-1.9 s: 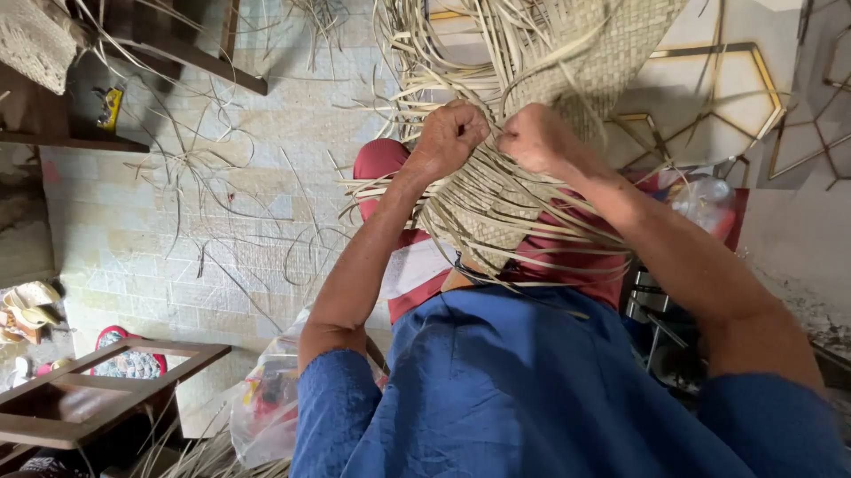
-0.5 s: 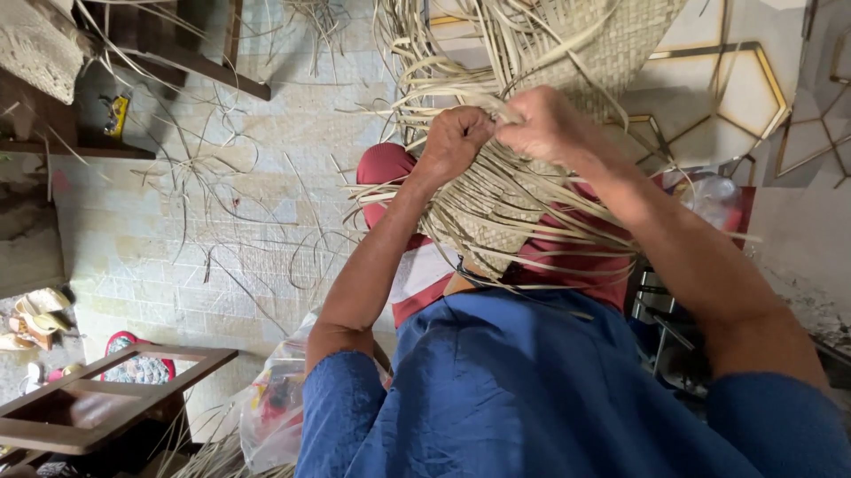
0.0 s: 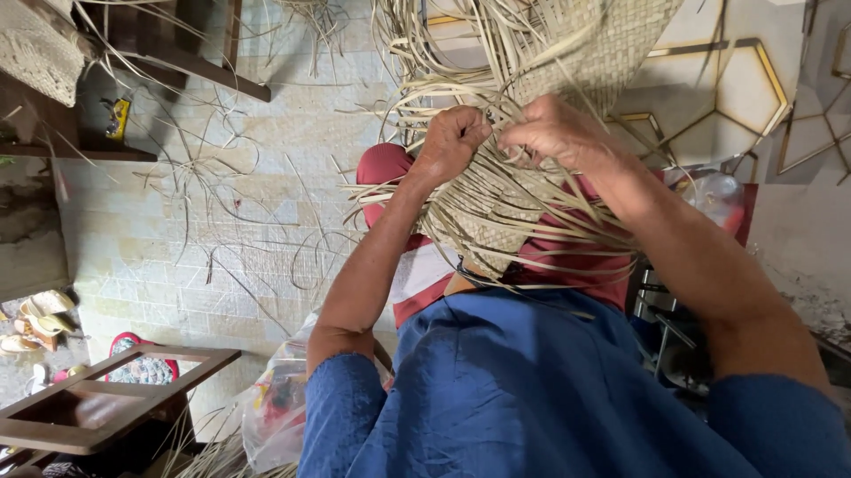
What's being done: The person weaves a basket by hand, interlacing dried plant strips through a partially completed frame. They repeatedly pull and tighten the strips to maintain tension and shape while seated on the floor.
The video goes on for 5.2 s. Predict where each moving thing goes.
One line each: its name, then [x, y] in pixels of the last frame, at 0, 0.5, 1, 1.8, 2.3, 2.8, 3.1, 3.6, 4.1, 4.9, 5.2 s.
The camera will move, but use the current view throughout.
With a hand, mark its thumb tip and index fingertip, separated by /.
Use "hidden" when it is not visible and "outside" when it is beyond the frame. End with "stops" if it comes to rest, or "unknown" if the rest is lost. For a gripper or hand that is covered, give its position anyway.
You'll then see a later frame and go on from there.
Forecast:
left hand: [490, 127]/[473, 141] [490, 128]/[473, 142] [489, 127]/[472, 141] [500, 121]/[475, 138] [500, 126]/[479, 139] [501, 121]/[481, 139] [507, 126]/[495, 136] [506, 119]/[497, 128] [505, 107]/[495, 116] [510, 123]/[476, 123] [506, 122]/[477, 111]
right hand: [495, 142]/[516, 146] [505, 107]/[514, 90] [504, 115]/[524, 123] [521, 120]/[523, 123] [519, 107]/[535, 102] [513, 110]/[522, 112] [523, 127]/[543, 124] [582, 159]/[591, 138] [564, 199]/[570, 193] [522, 129]/[509, 114] [504, 125]/[508, 104]

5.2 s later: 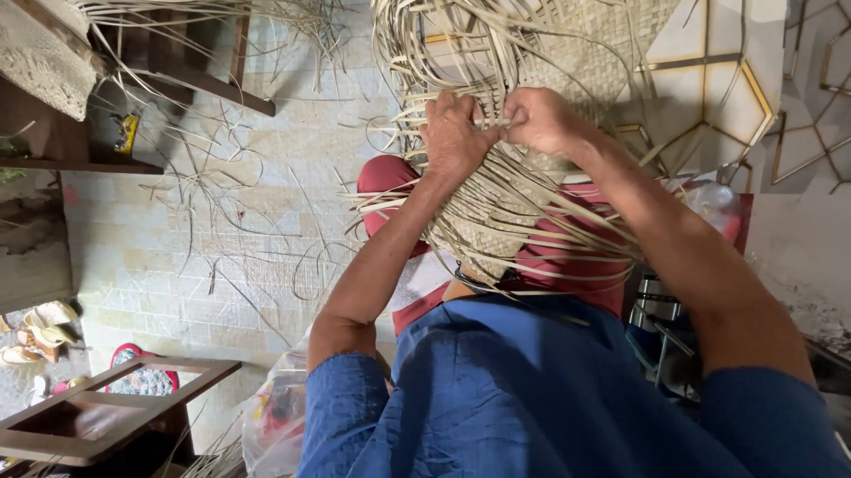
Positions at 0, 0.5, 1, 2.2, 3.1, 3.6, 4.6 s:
left hand: [503, 133]/[475, 123] [505, 134]/[496, 119] [72, 172]/outside [483, 126]/[471, 144] [474, 137]/[481, 139] [484, 136]/[481, 140] [478, 134]/[472, 147]
right hand: [501, 137]/[504, 117] [508, 129]/[506, 127] [509, 124]/[501, 127] [530, 106]/[526, 106] [487, 163]/[495, 161] [499, 147]/[503, 161] [495, 136]/[501, 142]

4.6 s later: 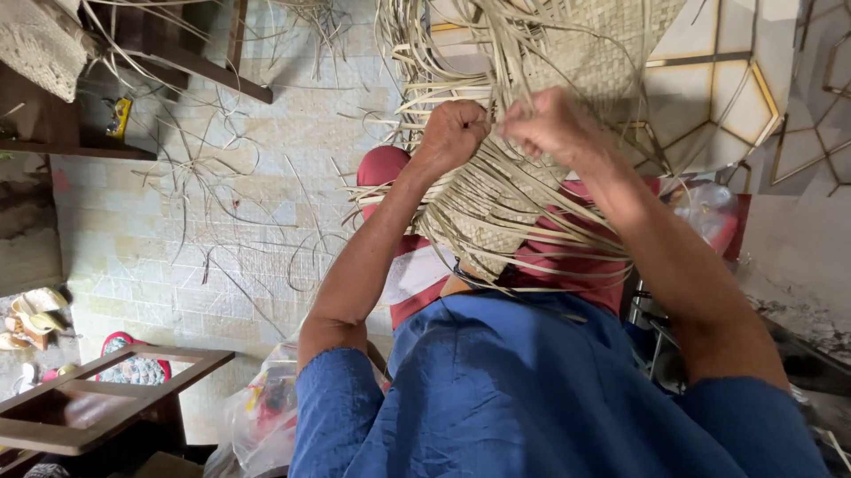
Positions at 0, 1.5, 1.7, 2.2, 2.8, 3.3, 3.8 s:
left hand: [481, 127]/[475, 140] [494, 121]/[473, 133] [499, 110]/[472, 134] [500, 123]/[482, 134] [503, 118]/[482, 130] [508, 118]/[496, 130] [514, 113]/[500, 131]
right hand: [499, 129]/[505, 135] [498, 103]/[505, 106] [505, 144]/[519, 148] [506, 130]/[529, 137] [509, 100]/[521, 108] [511, 135]/[524, 132] [695, 84]/outside

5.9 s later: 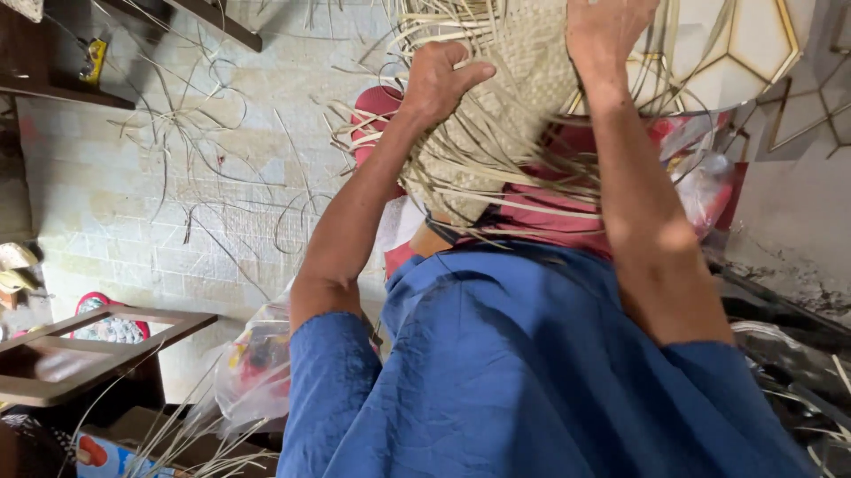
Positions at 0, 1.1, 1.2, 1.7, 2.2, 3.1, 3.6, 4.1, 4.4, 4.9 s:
partially woven straw basket panel: [521, 86] [525, 68] [524, 60] [515, 83] [539, 80] [524, 91] [515, 95] [547, 56] [543, 59] [551, 52]
left hand: [491, 66]/[443, 70] [416, 219]/[397, 193] [417, 224]/[404, 193] [462, 238]/[464, 188] [512, 197]/[526, 175] [381, 160]/[374, 150] [344, 229]/[333, 230] [305, 168]/[286, 151] [464, 60]/[463, 60] [507, 67]/[465, 81]
right hand: [576, 7]/outside [483, 112]/[480, 98] [477, 115]/[481, 108] [471, 232]/[500, 168] [500, 234]/[514, 212] [554, 222]/[568, 227] [525, 240]/[509, 226] [432, 208]/[433, 196] [558, 55]/[571, 34] outside

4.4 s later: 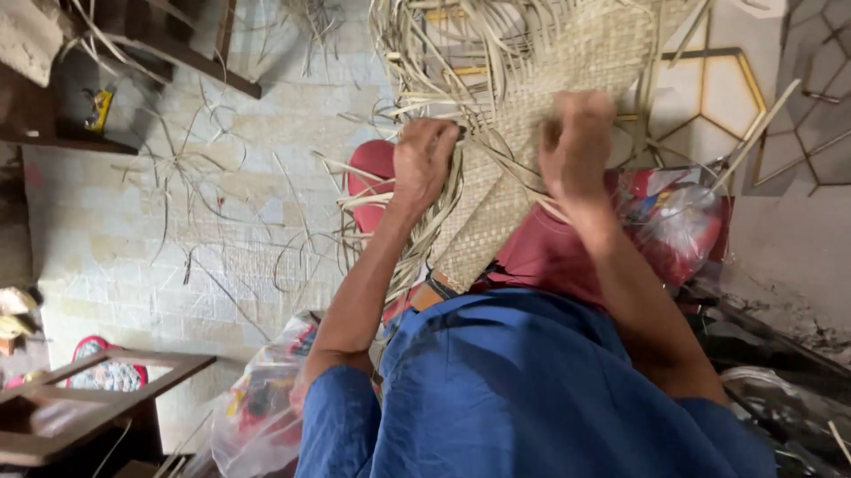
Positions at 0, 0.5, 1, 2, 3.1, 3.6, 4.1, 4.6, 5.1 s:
partially woven straw basket panel: [532, 126] [540, 116] [557, 132] [513, 158] [564, 135] [543, 146] stops
left hand: [457, 129]/[456, 128] [499, 130]/[459, 145] [529, 150]/[486, 164] [505, 168]/[470, 185] [514, 194]/[490, 209] [507, 205]/[495, 204] [513, 193]/[492, 193] [513, 185]/[496, 201] [480, 200]/[480, 183]
right hand: [546, 121]/[557, 103] [570, 65]/[660, 31] [620, 76]/[673, 53] [537, 171]/[563, 130] [590, 120]/[602, 95] [572, 157]/[581, 139] [519, 195]/[515, 176] [514, 205]/[519, 204] [563, 156]/[587, 137]

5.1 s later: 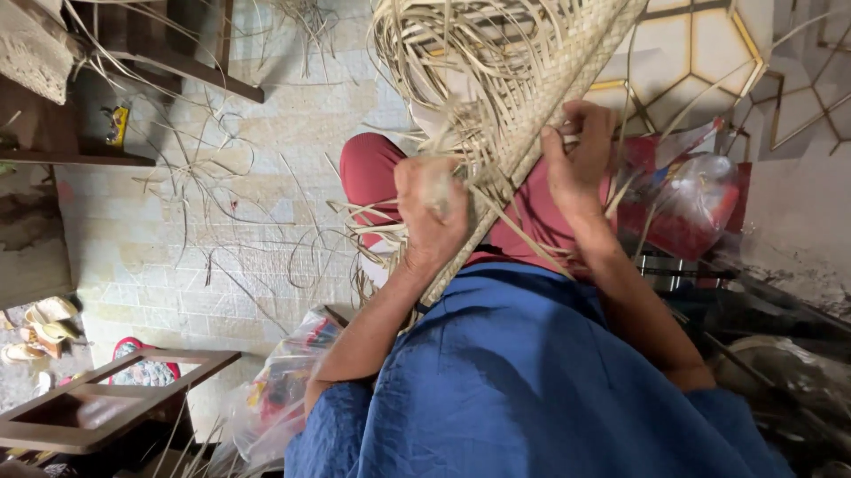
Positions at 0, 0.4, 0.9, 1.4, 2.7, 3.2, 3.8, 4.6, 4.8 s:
partially woven straw basket panel: [525, 122] [524, 129] [522, 130] [505, 126] [464, 126] [461, 128] [461, 130] [471, 129] [470, 131]
left hand: [456, 177]/[454, 160] [198, 321]/[200, 315] [451, 166]/[442, 160] [450, 156]/[431, 174] [388, 153]/[390, 158] [413, 149]/[401, 156] [415, 150]/[404, 154] [416, 143]/[409, 152] [422, 145]/[405, 155]
right hand: [545, 128]/[568, 106] [555, 143]/[577, 96] [548, 131]/[570, 95] [531, 124]/[555, 83] [396, 112]/[401, 117] [413, 171]/[413, 175] [416, 152]/[416, 153] [426, 159]/[432, 161] [426, 155]/[432, 152]

